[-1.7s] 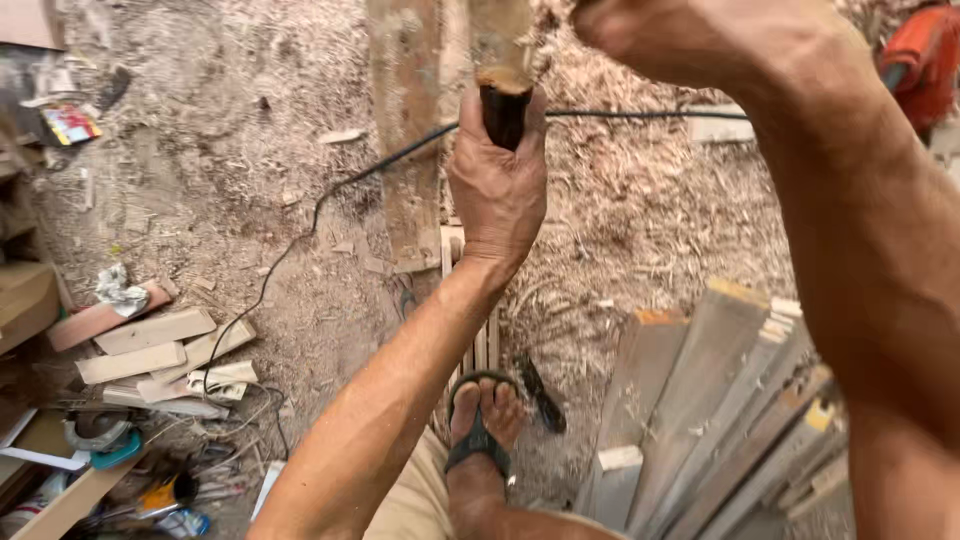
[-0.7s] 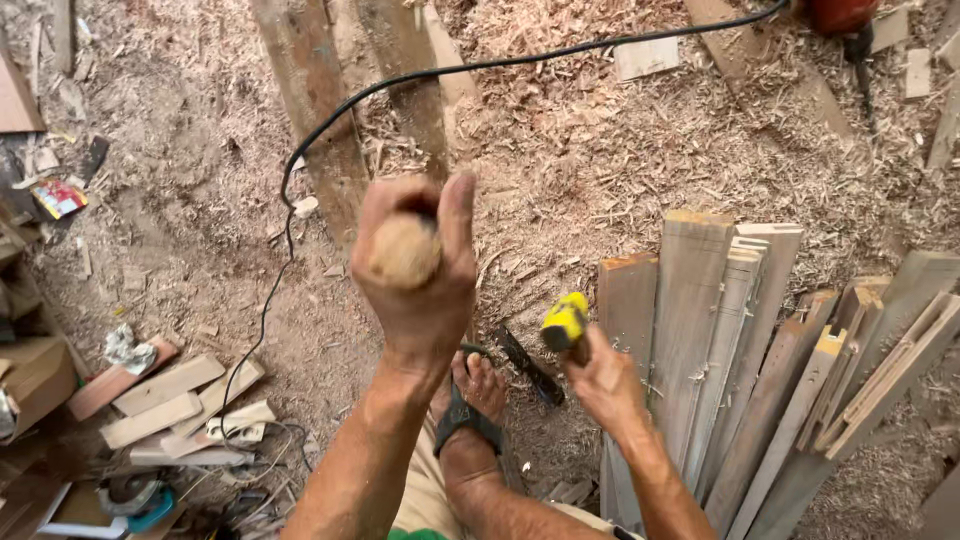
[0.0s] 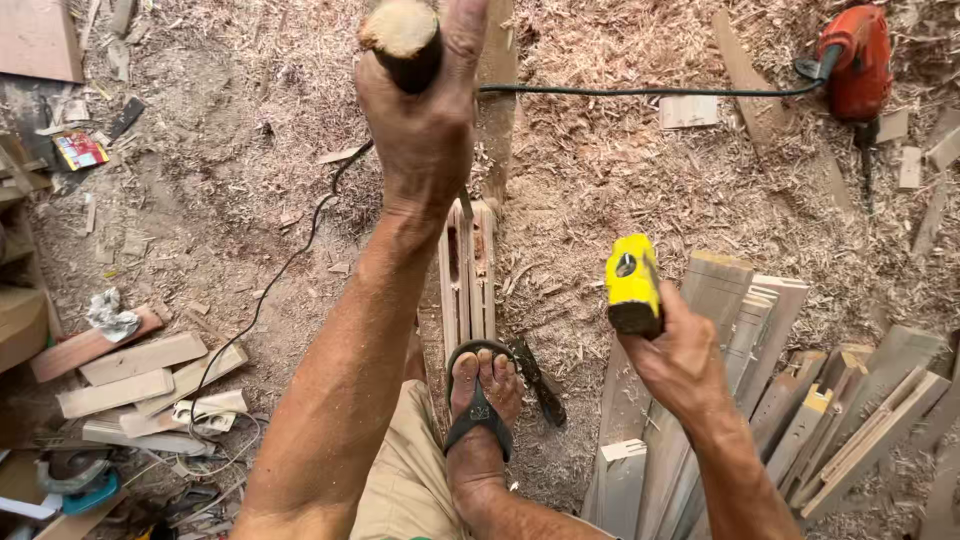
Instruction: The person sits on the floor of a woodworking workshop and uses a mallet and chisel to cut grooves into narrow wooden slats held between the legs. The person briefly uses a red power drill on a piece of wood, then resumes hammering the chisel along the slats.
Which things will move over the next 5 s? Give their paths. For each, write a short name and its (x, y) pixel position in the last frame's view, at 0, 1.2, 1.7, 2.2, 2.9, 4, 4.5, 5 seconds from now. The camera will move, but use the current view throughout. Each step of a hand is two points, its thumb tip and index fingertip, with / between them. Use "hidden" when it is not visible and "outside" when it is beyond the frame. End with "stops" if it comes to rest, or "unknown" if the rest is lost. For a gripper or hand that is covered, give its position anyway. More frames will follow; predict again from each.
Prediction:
yellow-headed hammer with wooden handle: (634, 288) hidden hidden (671, 108) (572, 281) (581, 292) stops
narrow chisel with wood-capped black handle: (410, 54) (508, 62) (494, 64) (494, 51) (533, 80) (591, 371) (602, 471) (602, 471)
wide-bladed dark metal chisel: (540, 386) (540, 386) (540, 386) (540, 386) (540, 386) (635, 408) (650, 426) (454, 344)
left hand: (469, 25)/(462, 49) (553, 32)/(542, 60) (534, 43)/(521, 83) (529, 35)/(519, 70) (575, 60)/(558, 92) (599, 434)/(594, 424) (621, 437)/(668, 445) (503, 244)/(482, 222)

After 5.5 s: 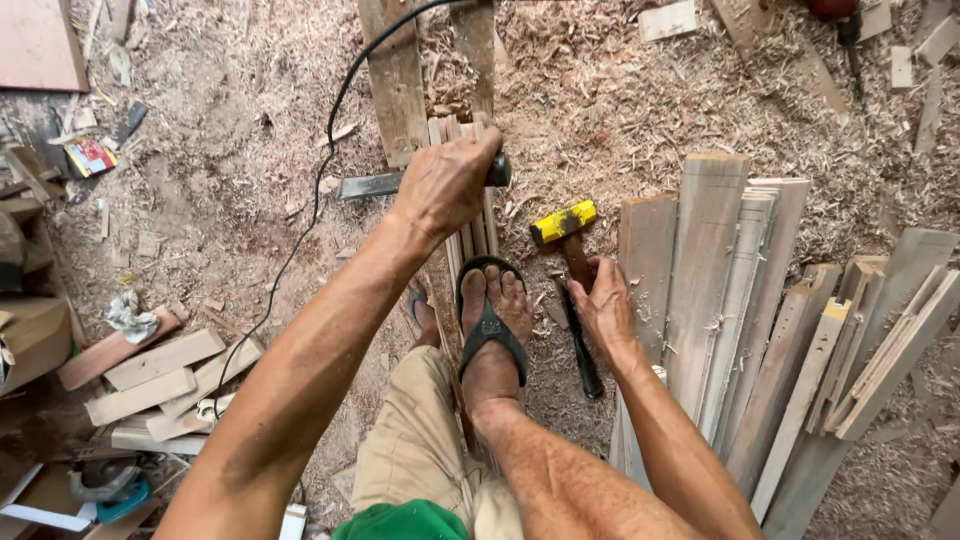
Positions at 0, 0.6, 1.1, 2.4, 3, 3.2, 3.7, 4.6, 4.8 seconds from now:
yellow-headed hammer with wooden handle: (567, 233) (597, 214) (753, 154) (606, 180) (547, 140) (693, 186) (588, 127) (532, 160) (561, 186)
wide-bladed dark metal chisel: (420, 179) (406, 95) (496, 117) (493, 117) (515, 141) (521, 147) hidden hidden (525, 160)
left hand: (471, 165)/(476, 160) (471, 73)/(461, 79) (544, 113)/(521, 112) (535, 101)/(509, 116) (546, 138)/(543, 101) (542, 137)/(530, 136) (550, 157)/(551, 136) (541, 179)/(542, 139) (546, 161)/(527, 147)
right hand: (572, 280)/(593, 260) (583, 256)/(596, 248) (685, 218)/(752, 175) (586, 209)/(610, 174) (565, 160)/(581, 118) (585, 195)/(613, 152) (563, 178)/(565, 153) (558, 199)/(564, 163) (565, 218)/(573, 198)

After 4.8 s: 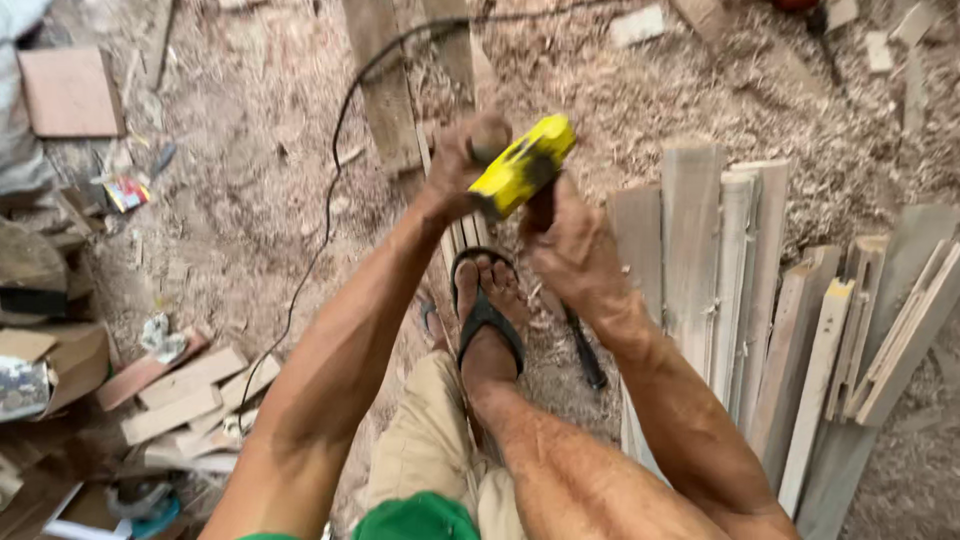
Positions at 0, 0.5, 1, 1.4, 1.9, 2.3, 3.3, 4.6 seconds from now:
yellow-headed hammer with wooden handle: (523, 168) (619, 210) (637, 226) (641, 231) (588, 157) (467, 138) (534, 140) (486, 147)
wide-bladed dark metal chisel: (486, 144) (493, 243) (446, 71) (474, 105) (467, 137) (468, 135) (471, 127) hidden
left hand: (521, 155)/(503, 142) (534, 290)/(520, 282) (506, 76)/(473, 52) (530, 101)/(501, 108) (519, 145)/(504, 139) (488, 151)/(479, 116) (512, 131)/(494, 130) (486, 157)/(485, 139)
right hand: (539, 204)/(546, 185) (589, 239)/(603, 219) (601, 255)/(621, 217) (597, 259)/(627, 221) (575, 196)/(613, 147) (516, 185)/(533, 149) (547, 181)/(552, 166) (516, 175)/(525, 154)

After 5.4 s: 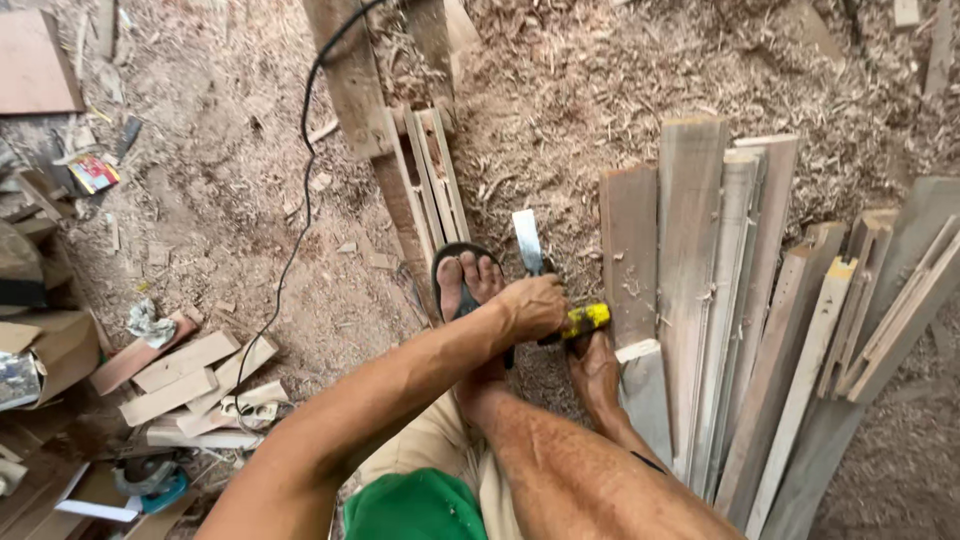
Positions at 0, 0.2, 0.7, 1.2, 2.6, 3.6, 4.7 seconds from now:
yellow-headed hammer with wooden handle: (579, 324) (593, 332) (669, 282) (678, 269) (463, 159) (600, 195) (574, 215)
narrow chisel with wood-capped black handle: (549, 270) (549, 270) (596, 277) (334, 99) hidden (456, 190) (447, 128)
left hand: (551, 322)/(551, 322) (544, 340)/(553, 336) (595, 326)/(654, 341) (392, 56)/(401, 53) (504, 126)/(505, 91) (514, 156)/(483, 193) (508, 121)/(498, 161)
right hand: (568, 347)/(586, 341) (575, 353)/(595, 338) (628, 330)/(637, 288) (625, 301)/(632, 294) (518, 203)/(508, 155) (568, 223)/(575, 212) (554, 250)/(572, 237)

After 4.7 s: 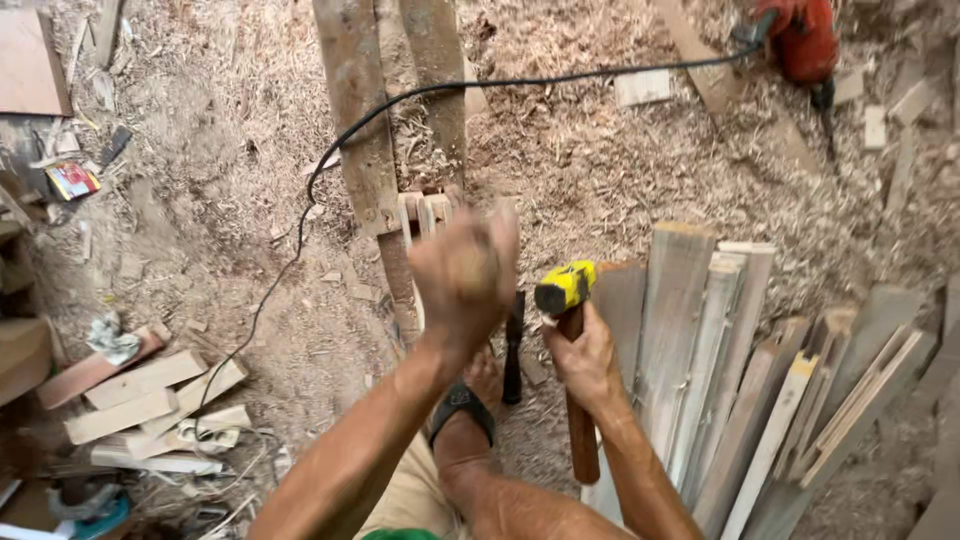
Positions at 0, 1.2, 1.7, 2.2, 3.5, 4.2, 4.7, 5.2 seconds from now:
yellow-headed hammer with wooden handle: (567, 294) (694, 62) (614, 75) (601, 118) (526, 268) (537, 263) (541, 258) (689, 85)
narrow chisel with wood-capped black handle: (473, 267) (424, 41) (430, 70) (423, 61) hidden (469, 81) (377, 88) (411, 95)
left hand: (521, 236)/(508, 270) (463, 4)/(451, 44) (466, 50)/(458, 90) (459, 50)/(463, 74) unknown
right hand: (545, 327)/(562, 313) (594, 3)/outside (526, 56)/(517, 27) (516, 58)/(505, 40) (529, 295)/(534, 276) (521, 294)/(522, 273) (548, 283)/(552, 254) (608, 87)/(621, 71)

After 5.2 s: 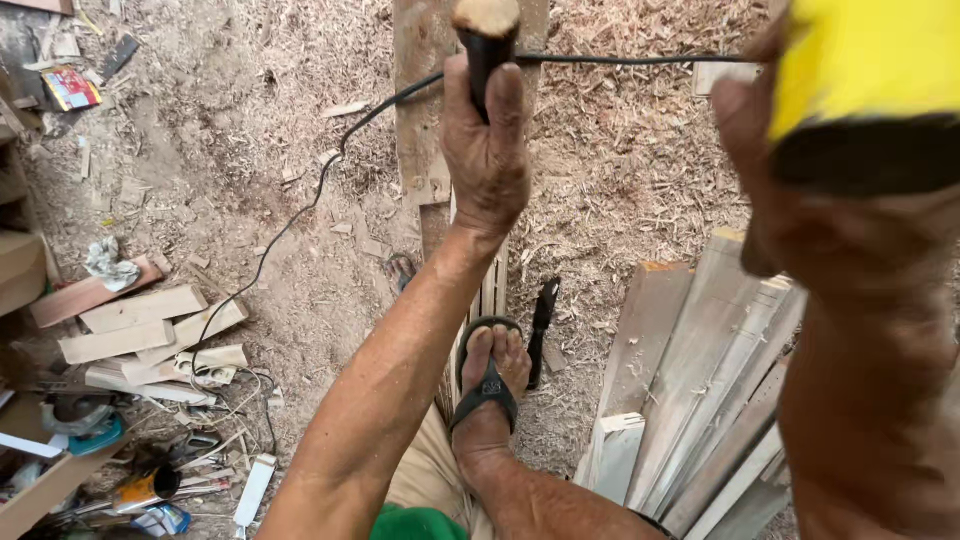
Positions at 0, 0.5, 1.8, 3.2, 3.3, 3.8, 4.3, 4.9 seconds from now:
yellow-headed hammer with wooden handle: (867, 98) hidden (686, 129) (553, 278) (549, 279) (561, 263) stops
narrow chisel with wood-capped black handle: (489, 52) (507, 86) (490, 65) (470, 80) (466, 60) (406, 103) (501, 105) (363, 79)
left hand: (503, 87)/(506, 85) (530, 115)/(526, 102) (524, 62)/(515, 67) (463, 118)/(478, 148) (457, 81)/(475, 129) (391, 111)/(461, 121) (508, 123)/(518, 105) (391, 129)/(440, 112)

